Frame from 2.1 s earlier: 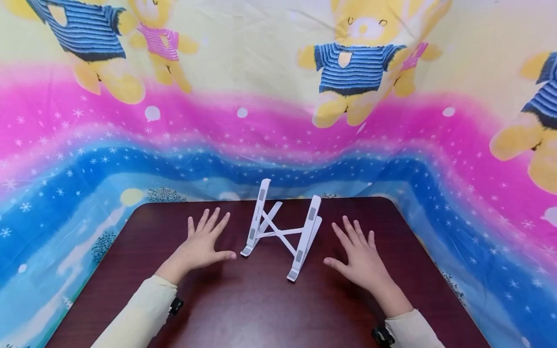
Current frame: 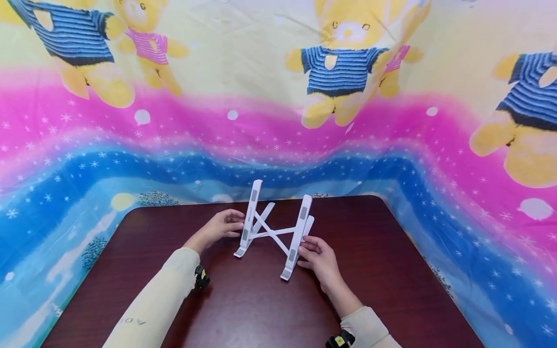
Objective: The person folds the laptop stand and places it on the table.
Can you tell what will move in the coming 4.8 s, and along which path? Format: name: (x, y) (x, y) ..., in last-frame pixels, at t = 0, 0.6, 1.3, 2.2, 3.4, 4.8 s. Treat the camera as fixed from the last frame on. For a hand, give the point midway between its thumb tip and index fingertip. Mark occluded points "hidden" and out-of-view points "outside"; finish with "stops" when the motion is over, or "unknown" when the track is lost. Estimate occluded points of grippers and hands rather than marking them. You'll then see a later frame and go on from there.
left hand: (246, 221) (250, 226) (250, 228) (249, 233) stops

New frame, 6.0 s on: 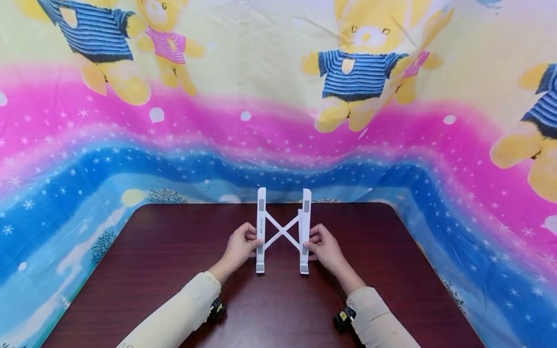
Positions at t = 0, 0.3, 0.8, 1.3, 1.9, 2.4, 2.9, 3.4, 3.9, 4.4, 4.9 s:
left hand: (263, 239) (263, 240) (265, 239) (267, 239) (269, 239) (272, 239) (274, 239) (276, 239) (278, 239) stops
right hand: (309, 240) (308, 240) (307, 240) (306, 240) (304, 240) (303, 240) (301, 239) (299, 239) (297, 240) stops

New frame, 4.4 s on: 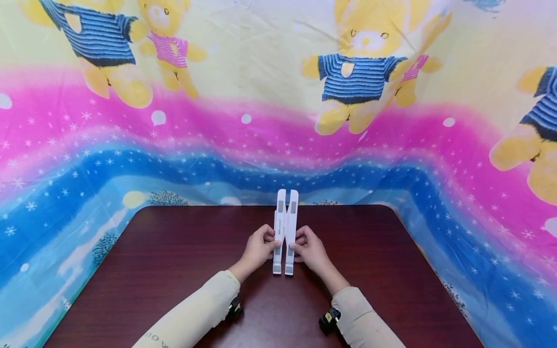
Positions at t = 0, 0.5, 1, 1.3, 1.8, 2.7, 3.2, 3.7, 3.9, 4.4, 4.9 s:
white folding laptop stand: (285, 231) (285, 231) (285, 232) (285, 232) (285, 232) (285, 233) (290, 234) (293, 235) (294, 235) stops
left hand: (281, 240) (283, 241) (283, 241) (283, 241) (283, 245) (281, 262) (281, 260) (282, 262) (282, 262) (280, 263) (288, 269)
right hand: (295, 242) (294, 242) (292, 242) (292, 242) (297, 234) (293, 196) (302, 198) (304, 199) (305, 199) (310, 202) (311, 202)

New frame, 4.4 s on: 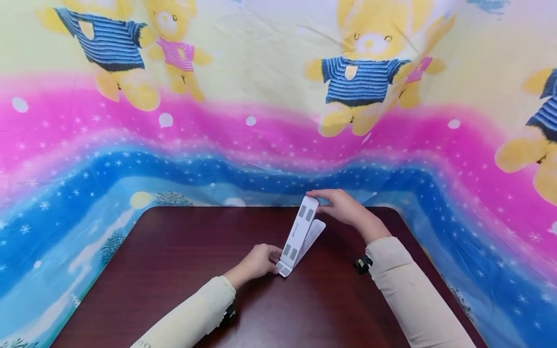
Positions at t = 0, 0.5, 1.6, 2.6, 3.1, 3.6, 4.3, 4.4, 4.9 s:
white folding laptop stand: (301, 237) (302, 237) (309, 241) stops
left hand: (284, 263) (292, 270) (290, 265) (289, 261) (288, 259) (290, 255) (316, 232) (321, 228) (333, 222)
right hand: (314, 203) (315, 203) (325, 210) (330, 216) (333, 218) (335, 220) (350, 244) (351, 247) (352, 254)

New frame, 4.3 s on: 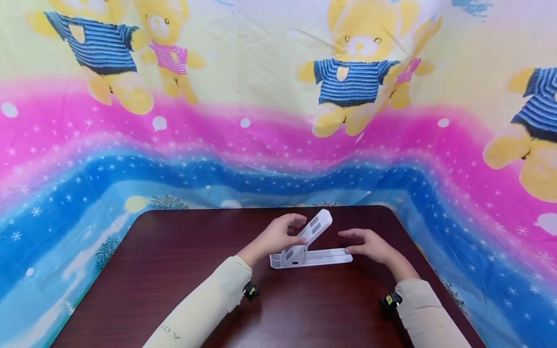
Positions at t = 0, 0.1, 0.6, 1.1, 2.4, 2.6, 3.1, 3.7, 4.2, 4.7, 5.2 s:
left hand: (311, 231) (316, 228) (327, 221) (330, 221) (327, 224) (327, 224) (325, 225) (323, 224) (321, 224) stops
right hand: (345, 243) (346, 246) (347, 253) (348, 254) (346, 266) (346, 266) (345, 270) (343, 271) (341, 273) (339, 276) (337, 277)

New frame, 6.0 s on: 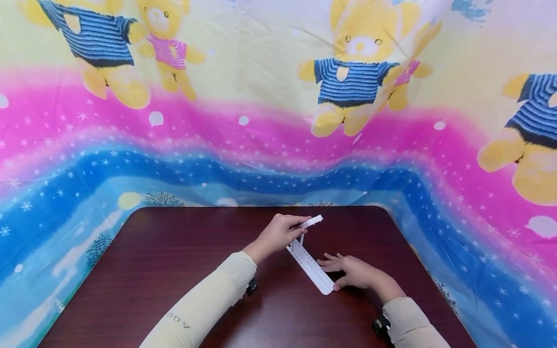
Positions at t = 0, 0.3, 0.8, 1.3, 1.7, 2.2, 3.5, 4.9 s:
white folding laptop stand: (302, 249) (302, 250) (302, 251) (298, 252) (295, 252) (288, 252) (283, 253) (284, 251)
left hand: (312, 225) (312, 225) (312, 226) (308, 226) (305, 227) (296, 228) (277, 236) (281, 251)
right hand: (328, 279) (323, 278) (318, 276) (311, 275) (306, 274) (297, 272) (294, 248) (289, 250)

